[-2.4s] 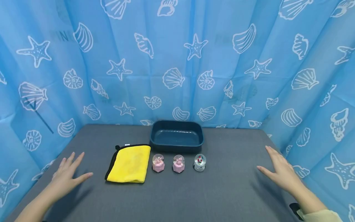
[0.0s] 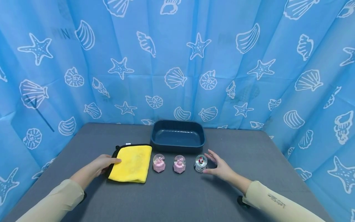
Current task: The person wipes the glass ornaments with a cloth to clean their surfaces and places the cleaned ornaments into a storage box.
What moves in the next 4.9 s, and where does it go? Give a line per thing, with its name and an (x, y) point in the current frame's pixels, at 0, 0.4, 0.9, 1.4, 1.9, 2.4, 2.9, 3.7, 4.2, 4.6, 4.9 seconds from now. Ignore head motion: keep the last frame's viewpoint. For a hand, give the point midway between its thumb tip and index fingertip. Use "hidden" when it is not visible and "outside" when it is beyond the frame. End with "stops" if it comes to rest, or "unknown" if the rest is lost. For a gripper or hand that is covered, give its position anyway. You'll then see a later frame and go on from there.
yellow cloth with black trim: (131, 163) (132, 163) (131, 163) (129, 161) (130, 152) (138, 146) (146, 146) (159, 147) (165, 147) (171, 145) (176, 149)
snow globe with white base and red figure: (201, 163) (201, 163) (201, 163) (203, 160) (207, 154) (204, 145) (199, 142) (189, 142) (185, 143) stops
left hand: (120, 162) (125, 158) (126, 160) (125, 155) (125, 147) (133, 140) (143, 139) (155, 139) (162, 139) (164, 133) (174, 142)
right hand: (209, 159) (205, 161) (202, 164) (204, 161) (206, 155) (204, 146) (200, 143) (191, 143) (187, 143) (187, 140) (186, 141)

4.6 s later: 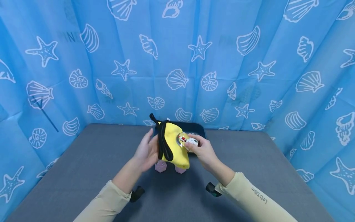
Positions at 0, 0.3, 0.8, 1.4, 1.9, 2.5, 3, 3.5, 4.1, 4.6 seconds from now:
yellow cloth with black trim: (172, 145) (177, 148) (179, 150) (173, 151) (178, 148) (174, 150) (177, 148) (178, 149) (173, 142) (176, 148)
snow globe with white base and red figure: (186, 141) (185, 141) (184, 143) (184, 145) (188, 145) (186, 150) (188, 144) stops
left hand: (166, 133) (175, 142) (182, 141) (176, 139) (181, 138) (176, 140) (179, 137) (181, 140) (171, 131) (182, 137)
right hand: (188, 140) (187, 141) (186, 145) (186, 145) (188, 146) (187, 148) (189, 144) (190, 143) (191, 141) (188, 145)

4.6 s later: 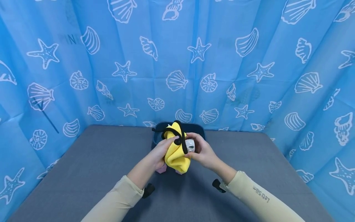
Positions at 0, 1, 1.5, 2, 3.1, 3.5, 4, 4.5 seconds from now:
yellow cloth with black trim: (176, 149) (178, 146) (177, 151) (175, 152) (178, 151) (182, 151) (181, 154) (176, 150)
snow globe with white base and red figure: (188, 146) (189, 144) (187, 148) (187, 145) (190, 138) (192, 140) (193, 139) (200, 137)
left hand: (182, 138) (180, 135) (178, 140) (177, 140) (179, 138) (184, 139) (182, 144) (173, 139)
right hand: (188, 145) (191, 142) (188, 148) (192, 143) (196, 138) (195, 140) (194, 139) (201, 135)

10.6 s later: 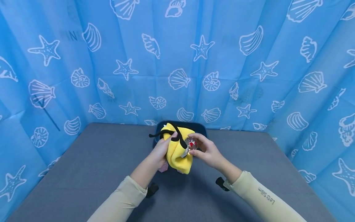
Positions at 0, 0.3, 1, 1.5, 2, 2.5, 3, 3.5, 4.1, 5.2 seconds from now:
snow globe with white base and red figure: (190, 146) (190, 143) (189, 142) (197, 138) (198, 140) (195, 140) (192, 141) (191, 142) (191, 141) (193, 136)
left hand: (183, 136) (186, 139) (174, 134) (174, 132) (181, 138) (183, 139) (183, 138) (183, 139) (182, 136) (169, 133)
right hand: (191, 144) (191, 143) (192, 141) (199, 138) (198, 141) (197, 140) (193, 142) (193, 142) (192, 141) (196, 135)

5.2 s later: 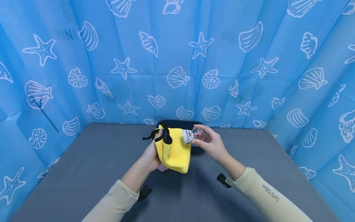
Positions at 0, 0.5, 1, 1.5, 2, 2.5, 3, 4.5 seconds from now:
yellow cloth with black trim: (172, 149) (175, 150) (171, 152) (161, 153) (154, 154) (148, 153) (146, 151) (147, 149)
snow globe with white base and red figure: (192, 135) (190, 138) (189, 133) (184, 123) (179, 120) (174, 124) (172, 130) (170, 134)
left hand: (169, 132) (171, 134) (165, 135) (154, 136) (147, 138) (140, 137) (138, 135) (139, 134)
right hand: (196, 134) (192, 134) (192, 128) (186, 118) (180, 118) (175, 122) (173, 128) (189, 120)

